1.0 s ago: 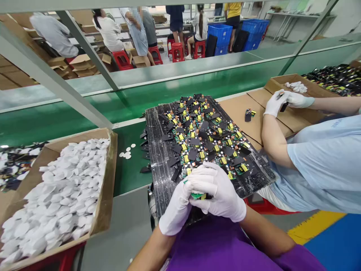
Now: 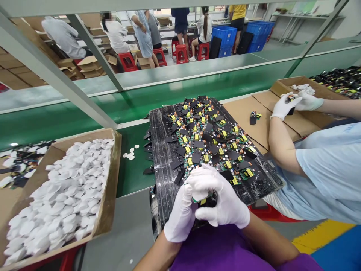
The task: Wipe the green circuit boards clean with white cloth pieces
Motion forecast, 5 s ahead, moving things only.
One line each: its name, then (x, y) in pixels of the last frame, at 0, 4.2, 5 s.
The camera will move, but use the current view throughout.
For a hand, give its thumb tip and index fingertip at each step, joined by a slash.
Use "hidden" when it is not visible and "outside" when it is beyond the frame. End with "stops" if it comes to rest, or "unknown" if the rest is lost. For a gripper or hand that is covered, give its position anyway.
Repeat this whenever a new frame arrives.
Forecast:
green circuit board with black tab: (202, 199) (117, 229) (149, 205)
left hand: (190, 183)/(206, 175) (109, 231)/(119, 223) (144, 200)/(152, 198)

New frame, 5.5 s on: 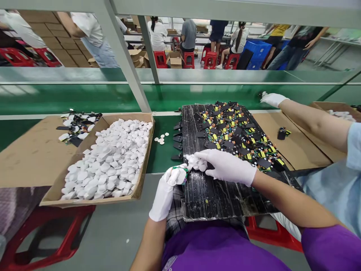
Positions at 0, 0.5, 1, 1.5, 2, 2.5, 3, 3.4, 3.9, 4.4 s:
green circuit board with black tab: (180, 174) (178, 176) (186, 174) (183, 170) (191, 176) (198, 172) (201, 166) (203, 167) stops
left hand: (178, 171)/(178, 179) (177, 171)/(175, 181) (187, 169)/(181, 178) (182, 166)/(184, 172) (187, 160)/(192, 160) (190, 162)/(193, 154) (203, 174)/(196, 151) (208, 178)/(200, 154) (209, 175)/(203, 173) (203, 169)/(203, 172)
right hand: (209, 171)/(195, 158) (198, 174)/(194, 156) (191, 164)/(194, 164) (199, 156)/(203, 155) (209, 186)/(204, 167) (209, 180)/(206, 169) (211, 184)/(212, 169) (215, 177)/(216, 162) (219, 169)/(211, 159) (211, 176)/(205, 163)

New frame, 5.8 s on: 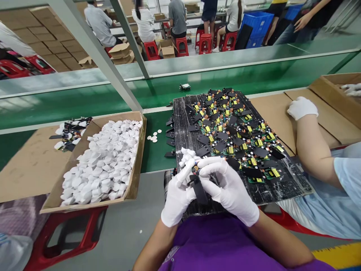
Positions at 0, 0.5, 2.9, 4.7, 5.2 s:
green circuit board with black tab: (195, 178) (190, 171) (199, 178) hidden hidden
left hand: (206, 185)/(195, 160) (196, 180)/(197, 166) unknown
right hand: (201, 179)/(202, 178) (197, 185)/(197, 172) (193, 187)/(191, 161) (198, 192)/(194, 179) unknown

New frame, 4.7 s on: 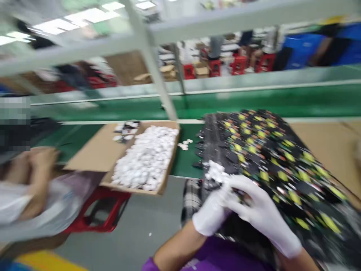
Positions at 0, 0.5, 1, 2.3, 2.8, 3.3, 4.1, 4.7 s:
green circuit board with black tab: hidden hidden (224, 182) (208, 178) (219, 125) (224, 103) (192, 111) (192, 111)

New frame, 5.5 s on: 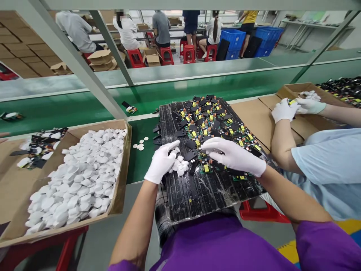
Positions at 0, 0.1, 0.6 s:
left hand: (174, 151)/(179, 143) (183, 153)/(186, 144) (209, 173)/(206, 159)
right hand: (210, 153)/(202, 151) (217, 158)/(209, 150) (228, 170)/(228, 160)

